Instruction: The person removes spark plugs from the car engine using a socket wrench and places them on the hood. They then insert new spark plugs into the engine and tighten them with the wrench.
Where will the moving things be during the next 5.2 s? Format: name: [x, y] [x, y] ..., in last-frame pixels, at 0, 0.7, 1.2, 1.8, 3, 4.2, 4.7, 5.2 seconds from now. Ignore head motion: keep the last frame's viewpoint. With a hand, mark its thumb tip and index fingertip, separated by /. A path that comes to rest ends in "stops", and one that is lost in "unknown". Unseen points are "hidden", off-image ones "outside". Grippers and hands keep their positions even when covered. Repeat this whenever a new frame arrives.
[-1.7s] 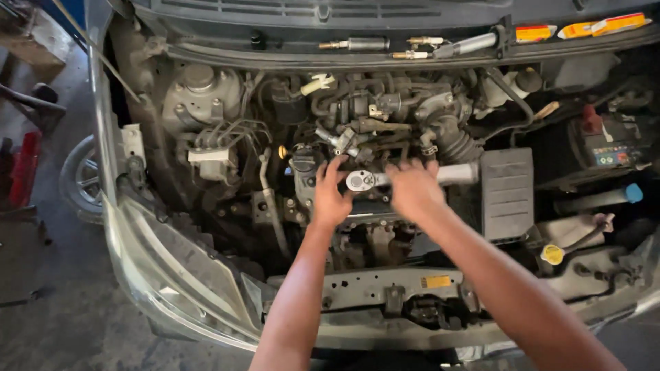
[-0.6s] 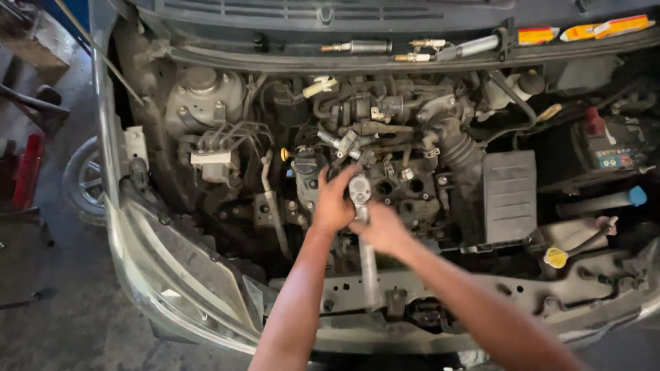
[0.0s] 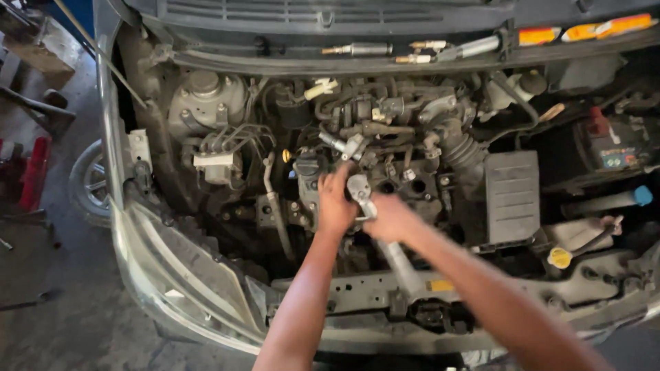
chrome ratchet wrench: [385, 235] [410, 184] [412, 182] [404, 211] [367, 241] [408, 181] [409, 179] [408, 206]
right hand: [363, 228]/[368, 213] [382, 191]/[365, 174] [382, 190]/[365, 175] [375, 210]/[370, 177] [350, 217]/[364, 197] [383, 193]/[369, 177] [381, 192]/[369, 177] [377, 193]/[367, 185]

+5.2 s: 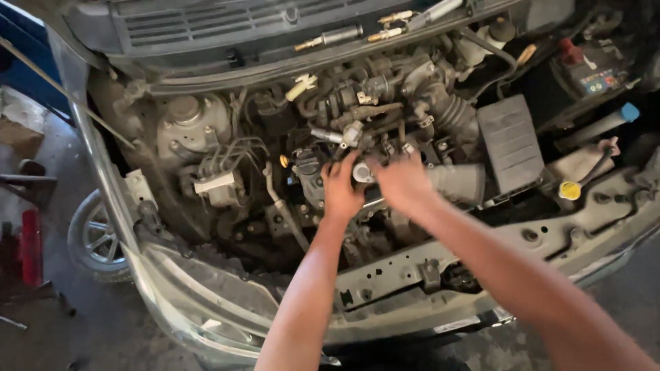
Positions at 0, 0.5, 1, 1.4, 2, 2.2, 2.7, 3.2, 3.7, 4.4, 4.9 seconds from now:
chrome ratchet wrench: [419, 178] [374, 226] [372, 223] [371, 223] [418, 171] [385, 218] [374, 224] [396, 220] [396, 219] [404, 210] [411, 201]
right hand: [386, 174]/[373, 169] [358, 208]/[371, 197] [351, 206]/[368, 183] [355, 207]/[375, 179] [391, 174]/[375, 166] [366, 208]/[379, 177] [359, 208]/[369, 193] [369, 211]/[373, 183] [371, 209]/[377, 172] [378, 209]/[377, 177] [384, 208]/[377, 167]

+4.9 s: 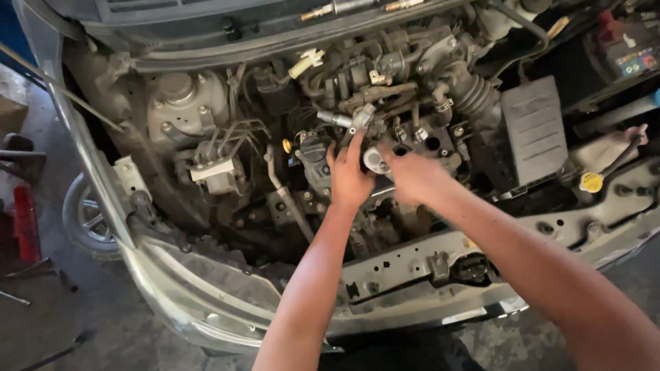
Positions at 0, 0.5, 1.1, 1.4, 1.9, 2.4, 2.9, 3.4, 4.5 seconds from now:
chrome ratchet wrench: [425, 193] [433, 169] [429, 180] [434, 165] [433, 176] [400, 214] [432, 168] [425, 194] [432, 166]
left hand: [368, 169]/[361, 133] [372, 170]/[364, 132] [370, 174]/[368, 132] [374, 173]/[370, 133] [376, 172]/[376, 145] [366, 174]/[381, 149] [363, 174]/[363, 141] [361, 172]/[367, 137] [369, 176]/[369, 140]
right hand: [395, 199]/[388, 155] [403, 169]/[379, 150] [394, 181]/[387, 163] [407, 169]/[381, 148] [390, 178]/[387, 156] [383, 201]/[392, 201] [366, 176]/[373, 143] [360, 175]/[378, 152] [370, 178]/[376, 150]

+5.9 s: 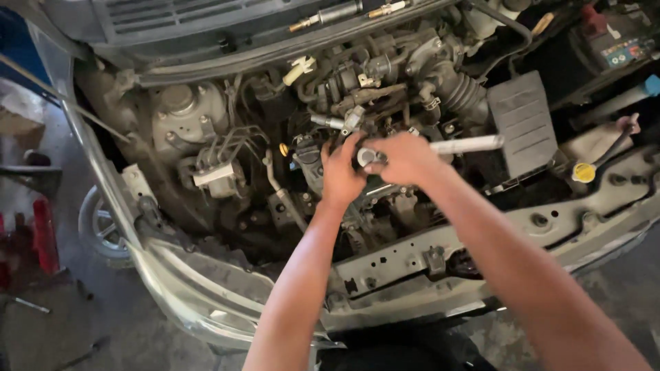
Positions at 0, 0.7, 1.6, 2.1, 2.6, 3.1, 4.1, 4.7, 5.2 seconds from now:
chrome ratchet wrench: [430, 149] [480, 150] [516, 140] [501, 145] [457, 150] [450, 179] [466, 169] [540, 159] [563, 140]
long chrome socket with extension: hidden [410, 138] [437, 133] [417, 142] hidden hidden [397, 157] [461, 129] [487, 112]
left hand: [363, 169]/[360, 135] [376, 169]/[372, 153] [399, 148]/[392, 140] [401, 160]/[397, 153] [398, 165]/[389, 148] [399, 163]/[393, 153] [397, 164]/[390, 147] [406, 147]/[403, 136] [435, 125]/[435, 116]
right hand: [362, 169]/[367, 151] [424, 144]/[426, 120] [462, 130]/[462, 106] [445, 143]/[447, 118] [404, 155]/[405, 131] [397, 162]/[403, 134] [406, 159]/[413, 136] [485, 129]/[497, 110] [513, 114]/[526, 97]

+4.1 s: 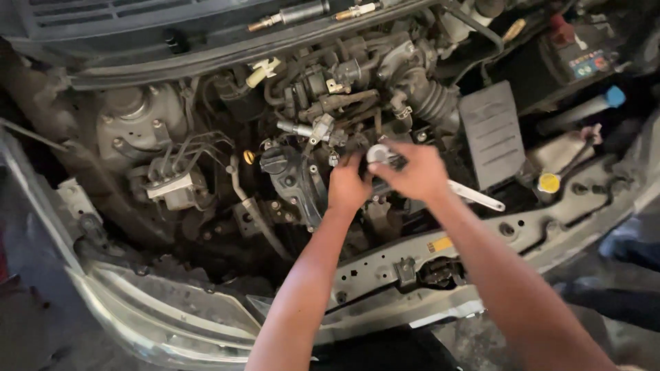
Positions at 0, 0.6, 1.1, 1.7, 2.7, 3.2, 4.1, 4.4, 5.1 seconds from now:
chrome ratchet wrench: [436, 181] [508, 176] [531, 156] [513, 156] [439, 193] [439, 196] [503, 195] [527, 221] [494, 350]
long chrome socket with extension: [368, 165] [431, 142] [458, 124] [426, 135] hidden hidden [448, 144] [452, 175] [405, 314]
left hand: [368, 170]/[362, 152] [377, 155]/[374, 143] [405, 135]/[406, 127] [408, 148]/[405, 133] [401, 152]/[400, 139] [399, 156]/[397, 143] [400, 150]/[404, 147] [405, 169]/[404, 157] [407, 324]/[402, 305]
right hand: [376, 170]/[384, 145] [455, 143]/[468, 123] [484, 128]/[497, 109] [450, 134]/[466, 109] [396, 152]/[414, 137] [404, 147]/[413, 142] [469, 153]/[472, 147] [517, 179]/[511, 178] [463, 293]/[452, 301]

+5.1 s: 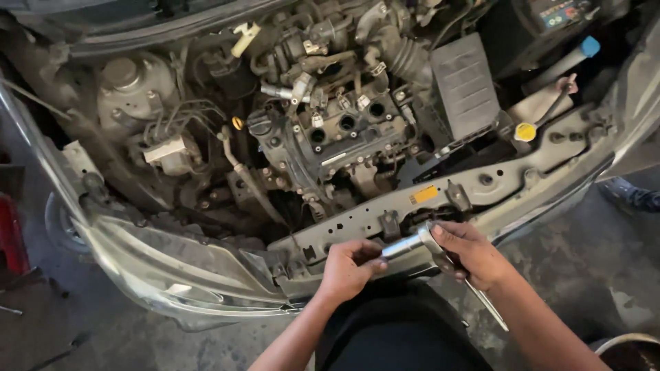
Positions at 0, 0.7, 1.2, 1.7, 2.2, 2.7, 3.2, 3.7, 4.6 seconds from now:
chrome ratchet wrench: [464, 276] [480, 200] [466, 182] [476, 165] outside outside outside outside hidden
long chrome socket with extension: [384, 254] [405, 200] [396, 193] [400, 152] [269, 73] outside outside outside hidden
left hand: [387, 265]/[383, 248] [407, 215]/[402, 192] [398, 203]/[394, 182] [418, 158]/[408, 146] [284, 75]/[276, 66] outside outside outside [315, 95]/[299, 71]
right hand: [434, 228]/[426, 238] [447, 159]/[447, 178] [420, 166]/[420, 172] [457, 129]/[445, 132] outside outside outside outside [325, 103]/[323, 80]

